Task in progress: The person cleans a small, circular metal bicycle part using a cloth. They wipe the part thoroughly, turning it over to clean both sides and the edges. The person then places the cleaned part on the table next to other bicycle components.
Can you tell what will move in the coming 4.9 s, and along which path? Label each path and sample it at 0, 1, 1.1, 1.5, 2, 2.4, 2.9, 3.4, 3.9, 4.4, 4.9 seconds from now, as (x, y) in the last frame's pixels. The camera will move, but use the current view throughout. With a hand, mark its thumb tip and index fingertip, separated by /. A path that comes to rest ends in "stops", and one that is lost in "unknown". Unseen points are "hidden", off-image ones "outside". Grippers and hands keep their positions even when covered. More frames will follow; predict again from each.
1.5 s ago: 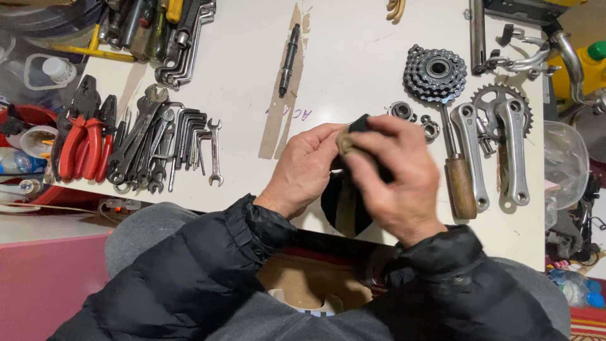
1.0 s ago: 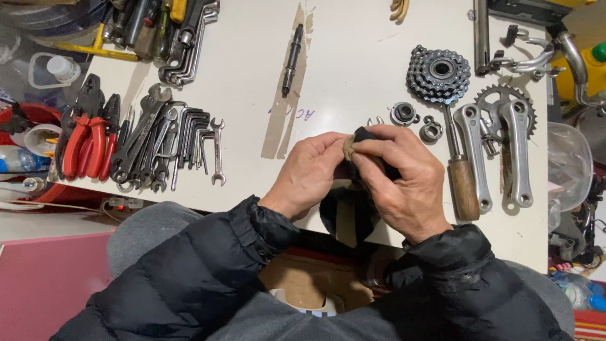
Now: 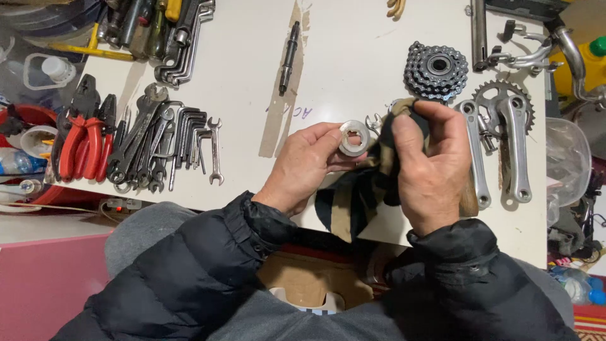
small round silver metal bearing cup: (353, 138) (336, 129) (336, 129) (337, 130) (341, 131) (345, 133) (350, 135) (360, 140) (357, 149) (354, 158) (355, 162)
black and khaki cloth: (365, 180) (346, 188) (358, 179) (374, 148) (359, 164) (341, 144) (366, 154) (374, 164) (363, 173) (366, 168) (367, 160)
left hand: (340, 132)/(356, 127) (331, 123)/(338, 121) (329, 124)/(336, 122) (332, 126)/(338, 120) (345, 134)/(357, 129) (332, 142)/(342, 138) (349, 124)/(358, 129) (367, 150)/(367, 155) (360, 164)/(370, 161) (357, 163)/(361, 162) (353, 160)/(367, 152)
right hand: (400, 121)/(417, 108) (375, 186)/(377, 178) (380, 171)/(385, 165) (370, 142)/(370, 141) (366, 137)/(357, 125) (341, 147)/(339, 120) (372, 109)/(376, 113) (379, 122)/(384, 125) (364, 151)/(360, 137) (363, 150)/(359, 139) (370, 161)/(362, 145)

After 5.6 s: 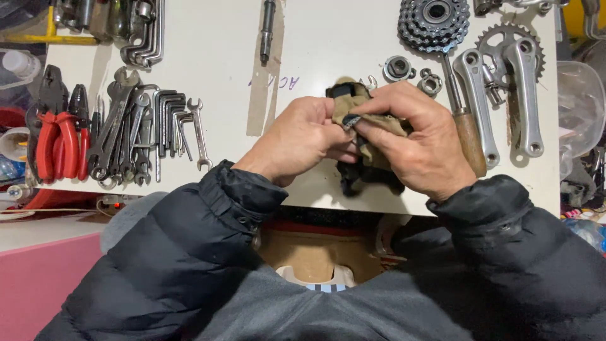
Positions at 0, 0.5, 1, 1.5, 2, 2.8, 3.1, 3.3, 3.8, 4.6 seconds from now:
small round silver metal bearing cup: (352, 135) (351, 133) (350, 131) (354, 120) (358, 110) (361, 126) (353, 125) (359, 134) (361, 138) (356, 121)
black and khaki cloth: (369, 142) (362, 140) (359, 134) (361, 124) (374, 129) (382, 147) (378, 145) (382, 154) (383, 158) (382, 148)
left hand: (352, 136)/(366, 129) (349, 134)/(367, 129) (348, 130)/(369, 121) (353, 124)/(373, 104) (357, 116)/(366, 97) (361, 129)/(372, 117) (351, 114)/(366, 114) (356, 126)/(374, 122) (360, 127)/(375, 123) (352, 109)/(364, 110)
right hand: (362, 122)/(358, 111) (361, 121)/(355, 110) (362, 121)/(357, 109) (370, 117)/(363, 100) (386, 98)/(381, 74) (380, 94)/(376, 90) (377, 122)/(373, 109) (372, 110)/(365, 103) (374, 114)/(368, 109) (380, 121)/(379, 108)

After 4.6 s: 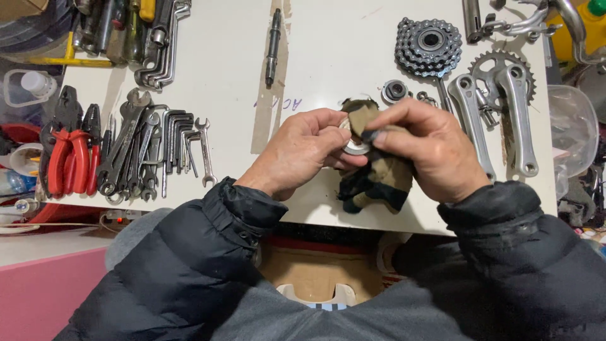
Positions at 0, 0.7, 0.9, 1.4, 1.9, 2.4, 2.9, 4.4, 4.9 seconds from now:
small round silver metal bearing cup: (354, 140) (359, 156) (358, 146) (358, 148) (361, 158) (355, 160) (357, 155) (349, 136) (330, 121)
black and khaki cloth: (379, 166) (379, 176) (376, 176) (374, 158) (378, 167) (372, 174) (372, 179) (371, 177) (356, 163)
left hand: (351, 129)/(361, 130) (353, 145)/(374, 140) (364, 147)/(370, 129) (354, 139)/(365, 117) (358, 150)/(360, 138) (355, 148)/(357, 137) (355, 142)/(350, 131) (345, 126)/(343, 118) (329, 112)/(322, 103)
right hand: (376, 140)/(376, 128) (369, 145)/(365, 141) (375, 125)/(369, 116) (371, 140)/(363, 131) (374, 143)/(367, 136) (367, 147)/(361, 139) (371, 141)/(361, 128) (372, 129)/(372, 116) (368, 151)/(360, 112)

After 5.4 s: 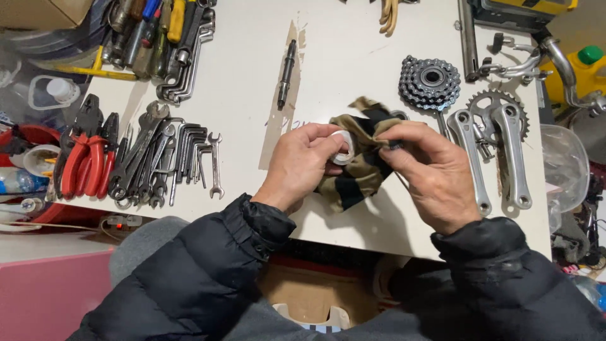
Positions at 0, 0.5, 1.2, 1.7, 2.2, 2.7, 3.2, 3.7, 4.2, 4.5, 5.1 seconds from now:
small round silver metal bearing cup: (341, 148) (350, 162) (351, 165) (349, 158) (347, 163) (345, 172) (341, 170) (347, 154) (356, 151) (362, 152) (381, 124)
black and khaki cloth: (360, 161) (355, 206) (362, 188) (367, 185) (371, 190) (364, 196) (358, 203) (365, 183) (373, 182) stops
left hand: (339, 135)/(339, 130) (353, 146)/(359, 145) (355, 146)/(365, 152) (348, 139)/(353, 145) (346, 142)/(351, 152) (347, 151)/(351, 161) (344, 149)/(352, 153) (344, 135)/(353, 138) (358, 130)/(362, 142) (364, 130)/(370, 137) (372, 123)/(376, 116)
right hand: (381, 149)/(382, 135) (364, 152)/(362, 138) (365, 168)/(362, 150) (368, 160)/(369, 148) (366, 160)/(365, 146) (360, 162)/(356, 161) (358, 176)/(353, 171) (369, 165)/(368, 155) (381, 162)/(376, 147) (380, 161)/(378, 155) (389, 147)/(390, 138)

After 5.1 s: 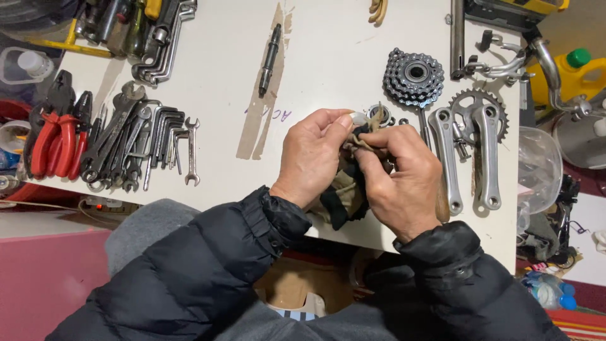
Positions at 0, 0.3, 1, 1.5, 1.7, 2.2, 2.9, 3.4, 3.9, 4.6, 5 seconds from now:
small round silver metal bearing cup: (357, 120) (351, 118) (332, 120) (335, 121) (334, 122) (332, 119) (334, 123) (337, 123) stops
black and khaki cloth: (347, 182) (347, 165) (326, 170) (332, 167) (325, 175) (330, 163) (326, 165) (331, 169) (329, 167) (332, 171) (333, 174)
left hand: (348, 118)/(353, 111) (341, 121)/(347, 110) (321, 124)/(325, 119) (327, 128)/(330, 124) (323, 124)/(326, 120) (323, 115)/(326, 112) (324, 121)/(328, 118) (327, 124)/(330, 119) stops
right hand: (361, 145)/(362, 136) (360, 138)/(367, 124) (338, 134)/(337, 128) (346, 133)/(344, 128) (336, 140)/(336, 134) (343, 136)/(342, 125) (333, 143)/(329, 140) (352, 130)/(349, 125) (346, 136)/(344, 131) stops

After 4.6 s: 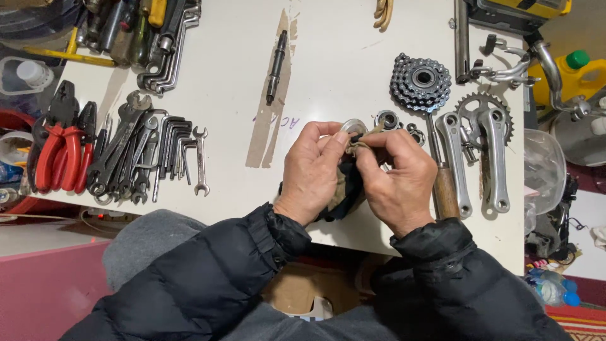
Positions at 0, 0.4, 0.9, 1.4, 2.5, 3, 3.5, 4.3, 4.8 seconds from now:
small round silver metal bearing cup: (353, 131) (353, 133) (351, 137) (345, 141) (351, 143) (350, 142) (350, 139) (353, 138) (356, 137)
black and khaki cloth: (347, 182) (348, 185) (345, 190) (367, 160) (354, 179) (352, 180) (346, 186) (347, 189) (350, 190)
left hand: (342, 134)/(343, 129) (343, 138)/(345, 131) (343, 143)/(344, 137) (337, 131)/(339, 127) (343, 139)/(353, 134) (341, 139)/(351, 134) (338, 137)/(349, 133) (343, 141)/(353, 137) (346, 142)/(355, 136)
right hand: (362, 144)/(360, 140) (364, 147)/(360, 143) (355, 155)/(351, 148) (392, 138)/(391, 124) (373, 146)/(367, 141) (368, 148)/(362, 142) (363, 151)/(359, 148) stops

